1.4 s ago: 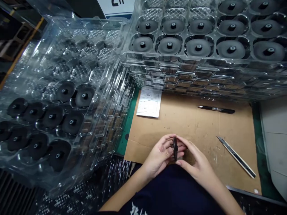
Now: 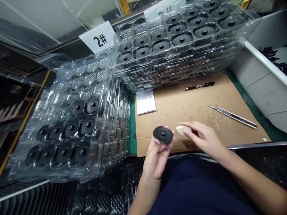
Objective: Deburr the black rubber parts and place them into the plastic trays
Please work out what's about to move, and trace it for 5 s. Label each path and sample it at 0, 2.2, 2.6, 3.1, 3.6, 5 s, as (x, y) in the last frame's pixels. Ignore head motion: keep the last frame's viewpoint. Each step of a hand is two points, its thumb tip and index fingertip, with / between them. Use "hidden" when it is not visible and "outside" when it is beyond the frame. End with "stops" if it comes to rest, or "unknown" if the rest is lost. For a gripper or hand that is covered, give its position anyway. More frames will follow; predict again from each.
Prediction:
black oval rubber part: (163, 134) hidden (170, 136) (170, 140) (168, 140) (175, 146)
cream wedge-shaped pad: (183, 130) (172, 124) (185, 136) (166, 132) (171, 152) (186, 133)
right hand: (183, 134)/(176, 128) (181, 129)/(171, 127) (187, 135)/(182, 132) (171, 134)/(161, 132) (177, 148)/(165, 144) (190, 132)/(184, 130)

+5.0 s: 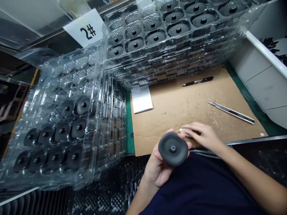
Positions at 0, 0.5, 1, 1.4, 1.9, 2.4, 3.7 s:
black oval rubber part: (173, 149) (170, 144) (168, 140) (167, 136) (165, 141) (168, 148) (167, 142)
cream wedge-shaped pad: (184, 131) (179, 128) (172, 123) (181, 121) (160, 150) (176, 121) (163, 124)
right hand: (188, 131)/(182, 128) (175, 141)/(162, 138) (178, 128)/(169, 126) (182, 128)/(174, 120) (176, 156)/(160, 148) (183, 124)/(174, 121) (171, 129)/(162, 126)

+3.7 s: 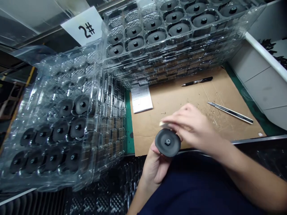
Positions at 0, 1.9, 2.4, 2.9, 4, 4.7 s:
black oval rubber part: (168, 142) (172, 142) (176, 142) (171, 142) (145, 36) (148, 12)
cream wedge-shaped pad: (164, 124) (183, 131) stops
left hand: (154, 145)/(164, 129) (153, 141)/(174, 127) (182, 156)/(159, 126) (180, 153)/(150, 130) (137, 34)/(141, 36) (144, 6)/(143, 3)

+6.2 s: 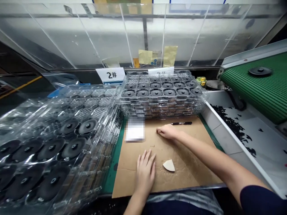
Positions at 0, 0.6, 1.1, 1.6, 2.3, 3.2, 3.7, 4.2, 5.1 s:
black oval rubber part: (260, 72) (252, 71) (215, 116) (173, 168) (144, 170) (160, 175) (161, 174) (161, 173) (158, 160)
cream wedge-shaped pad: (169, 165) (169, 165) (169, 165) (168, 169) (165, 175) (156, 182) (170, 158) (161, 149) hidden
left hand: (153, 164)/(156, 155) (153, 164)/(156, 155) (154, 163)/(155, 153) (176, 182)/(169, 159) (135, 173)/(142, 160) (161, 185)/(159, 160) unknown
right hand: (158, 132)/(159, 129) (242, 65)/(254, 70) unknown

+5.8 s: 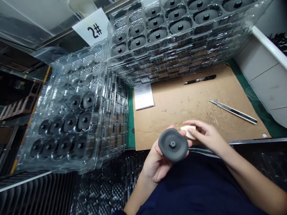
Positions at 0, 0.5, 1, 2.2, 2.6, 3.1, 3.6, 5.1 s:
black oval rubber part: (173, 145) (176, 143) (169, 132) (165, 138) (168, 143) (170, 142) (168, 137) (166, 136)
cream wedge-shaped pad: (188, 131) (168, 133) (158, 140) (171, 145) (172, 118) (183, 124) (157, 122) (180, 127)
silver utility knife: (233, 112) (233, 112) (233, 112) (233, 112) (233, 112) (233, 112) (233, 112) (223, 117)
left hand: (160, 146)/(172, 129) (167, 141)/(178, 134) (167, 137)/(171, 130) (164, 150)/(161, 124) (157, 144)/(168, 127) (160, 143)/(171, 126) (156, 136)/(166, 126) (177, 146)/(150, 122)
right hand: (188, 128)/(183, 125) (180, 138)/(168, 137) (173, 142)/(157, 142) (178, 150)/(167, 145) (180, 119)/(170, 117) (188, 131)/(179, 123) (168, 126)/(158, 125) (210, 114)/(212, 110)

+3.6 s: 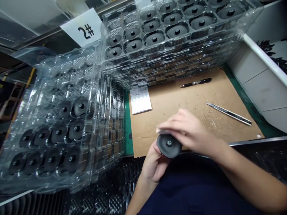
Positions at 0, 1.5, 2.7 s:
black oval rubber part: (169, 143) (168, 143) (159, 138)
cream wedge-shaped pad: (159, 130) (181, 132) (181, 132)
silver utility knife: (229, 113) (221, 120) (208, 144)
left hand: (158, 143)/(166, 131) (179, 152)/(151, 129) (172, 143)/(142, 130)
right hand: (170, 133)/(160, 132) (209, 117)/(210, 112) (195, 142)/(186, 134)

